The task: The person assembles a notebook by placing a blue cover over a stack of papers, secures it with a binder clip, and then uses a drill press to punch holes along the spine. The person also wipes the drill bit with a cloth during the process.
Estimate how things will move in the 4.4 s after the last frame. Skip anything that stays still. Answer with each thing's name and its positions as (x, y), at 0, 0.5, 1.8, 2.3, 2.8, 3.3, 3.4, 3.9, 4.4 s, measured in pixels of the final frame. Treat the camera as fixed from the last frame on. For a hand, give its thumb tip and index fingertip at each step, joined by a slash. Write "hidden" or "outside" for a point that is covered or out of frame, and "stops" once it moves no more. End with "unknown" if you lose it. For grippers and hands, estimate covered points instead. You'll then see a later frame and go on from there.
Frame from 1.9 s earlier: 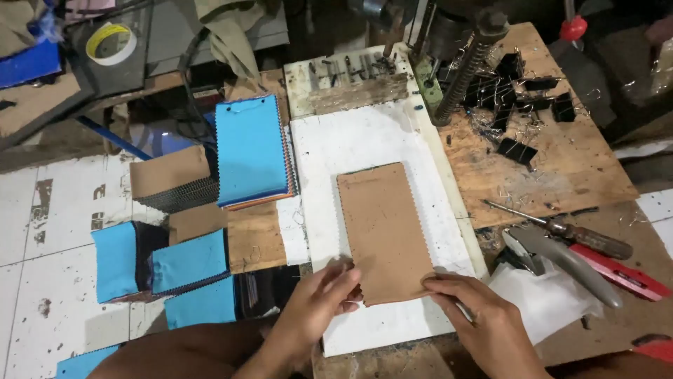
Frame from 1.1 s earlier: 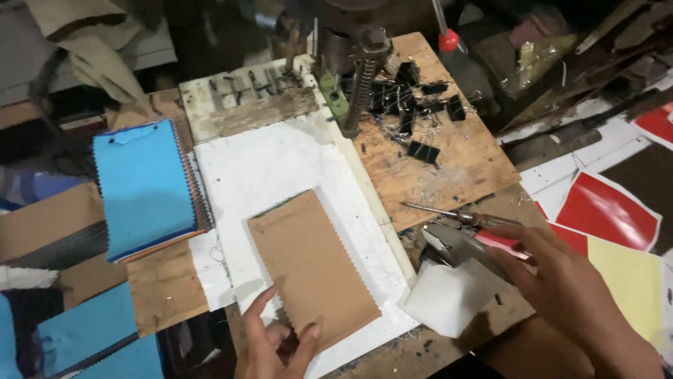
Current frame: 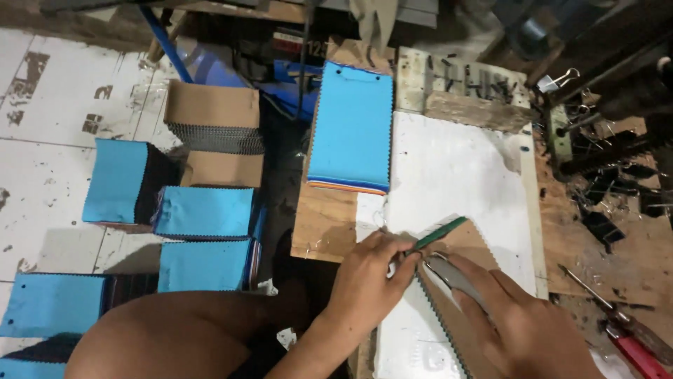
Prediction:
brown fabric swatch stack: (468, 284) (466, 278) (480, 291) (481, 295) (487, 296) (494, 311) (493, 311) (493, 284) (484, 278)
grey plier stapler: (459, 282) (455, 272) (450, 279) (450, 281) (447, 276) (623, 315) (605, 313) stops
left hand: (415, 256)/(414, 246) (421, 255)/(404, 259) (419, 252)/(414, 267) (416, 254)/(412, 262) (415, 251)/(409, 265) (432, 293)/(433, 269) (430, 292)/(434, 277) (473, 314)/(484, 275) (465, 365)/(472, 327)
right hand: (460, 297)/(441, 247) (456, 283)/(440, 244) (451, 297)/(436, 251) (440, 297)/(438, 252) (455, 295)/(450, 261) (644, 297)/(627, 268) (614, 302)/(613, 275) (523, 342)/(534, 317) (515, 341)/(527, 311)

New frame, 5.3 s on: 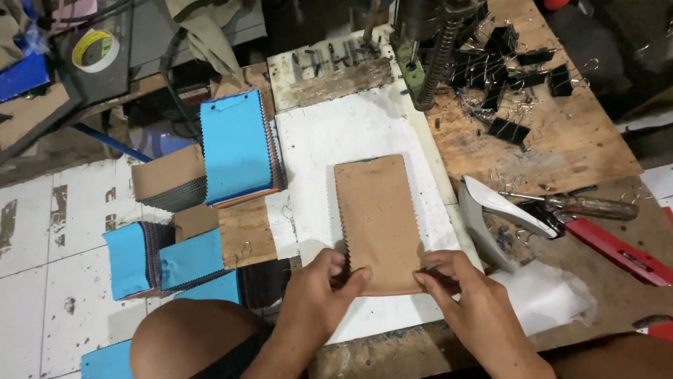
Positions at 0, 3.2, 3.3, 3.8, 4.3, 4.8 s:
blue fabric swatch stack: (191, 259) (167, 249) (145, 246) outside (374, 272) (382, 218)
left hand: (367, 271)/(345, 270) (164, 246)/(163, 235) (144, 244)/(142, 219) (116, 367)/(130, 290) (357, 220)/(356, 209) (365, 157)/(358, 142)
right hand: (422, 284)/(430, 263) (359, 308)/(346, 311) (362, 312)/(341, 316) (289, 351)/(294, 249) (397, 311)/(407, 252) (402, 229)/(416, 225)

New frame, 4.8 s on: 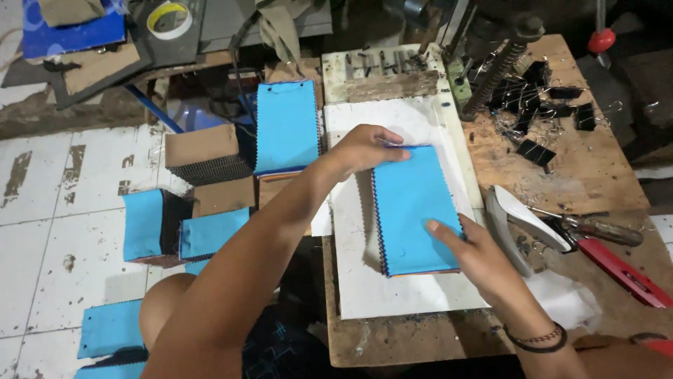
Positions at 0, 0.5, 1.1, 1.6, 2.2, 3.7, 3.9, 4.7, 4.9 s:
left hand: (408, 154)/(399, 141) (397, 154)/(398, 134) (396, 155)/(397, 133) (397, 154)/(396, 135) (361, 225)/(361, 192) (393, 262)/(393, 255) (391, 261)/(392, 254) (393, 274)/(389, 267) (389, 287)/(382, 262)
right hand: (437, 221)/(444, 222) (427, 220)/(432, 222) (442, 225)/(459, 227) (445, 229)/(458, 229) (479, 231)/(467, 198) (465, 270)/(459, 254) (469, 268)/(464, 249) (467, 281)/(466, 269) (482, 281)/(480, 256)

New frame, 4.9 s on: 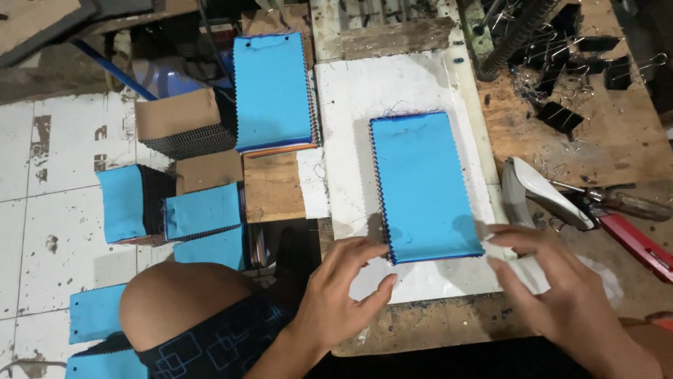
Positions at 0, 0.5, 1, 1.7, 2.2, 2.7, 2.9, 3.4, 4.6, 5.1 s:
left hand: (393, 278)/(385, 250) (398, 277)/(396, 260) (387, 245)/(370, 204) (374, 168)/(369, 142) (400, 273)/(399, 257) (389, 272)/(382, 252) (396, 278)/(396, 267) (396, 269)/(400, 255) (401, 271)/(382, 245) (397, 262)/(394, 257)
right hand: (498, 269)/(497, 241) (462, 289)/(451, 230) (487, 223)/(488, 180) (499, 163)/(486, 125) (483, 266)/(469, 242) (450, 263)/(443, 240) (451, 258)/(445, 237) (450, 257)/(444, 239) (429, 258)/(433, 237) (434, 250)/(436, 228)

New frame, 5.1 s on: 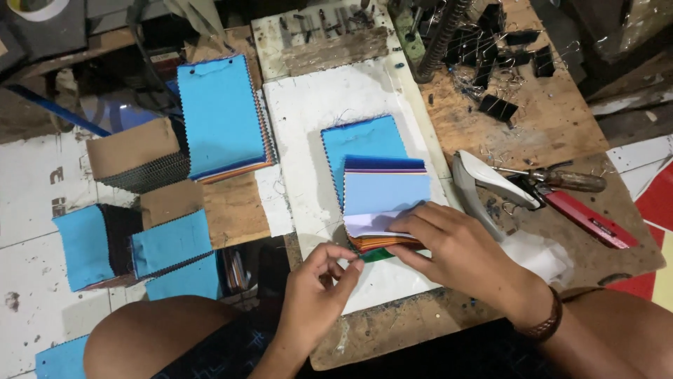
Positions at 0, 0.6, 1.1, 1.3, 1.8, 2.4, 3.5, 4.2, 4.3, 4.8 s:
black binder clip: hidden hidden hidden hidden hidden hidden (410, 269) (369, 289) (365, 285) (372, 279)
left hand: (361, 266)/(358, 261) (348, 250)/(358, 266) (348, 238)/(346, 295) (363, 249)/(360, 283) (363, 246)/(360, 277) (363, 249)/(360, 277) (367, 251)/(366, 272) (367, 250)/(354, 282) stops
right hand: (393, 249)/(391, 228) (395, 247)/(391, 224) (393, 263)/(391, 241) (459, 209)/(456, 191) (510, 88)/(512, 77) (616, 215)/(613, 201) (442, 239)/(410, 299) (390, 312)/(382, 330) (387, 306)/(380, 325) (392, 297)/(384, 318)

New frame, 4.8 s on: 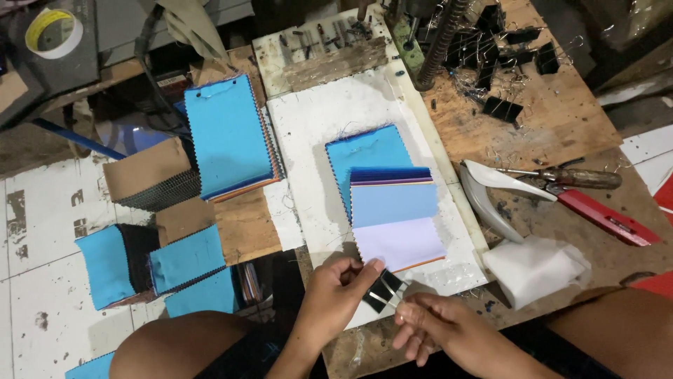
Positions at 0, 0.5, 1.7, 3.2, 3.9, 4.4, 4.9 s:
blue fabric swatch stack: (385, 200) (385, 200) (382, 200) (387, 206) (402, 202) (392, 190) (389, 174)
black binder clip: (383, 291) (409, 257) (395, 291) (395, 291) (411, 292) (354, 250) (330, 217)
left hand: (380, 262)/(367, 290) (382, 264)/(379, 283) (386, 205)/(353, 158) (361, 209)/(327, 175) (392, 289)/(378, 239) (343, 238)/(337, 200) (319, 179)/(331, 200)
right hand: (404, 307)/(398, 328) (426, 277)/(406, 295) (407, 180)/(403, 154) (452, 190)/(442, 160) (472, 161)/(472, 138) (438, 134)/(430, 128) (446, 144)/(438, 122)

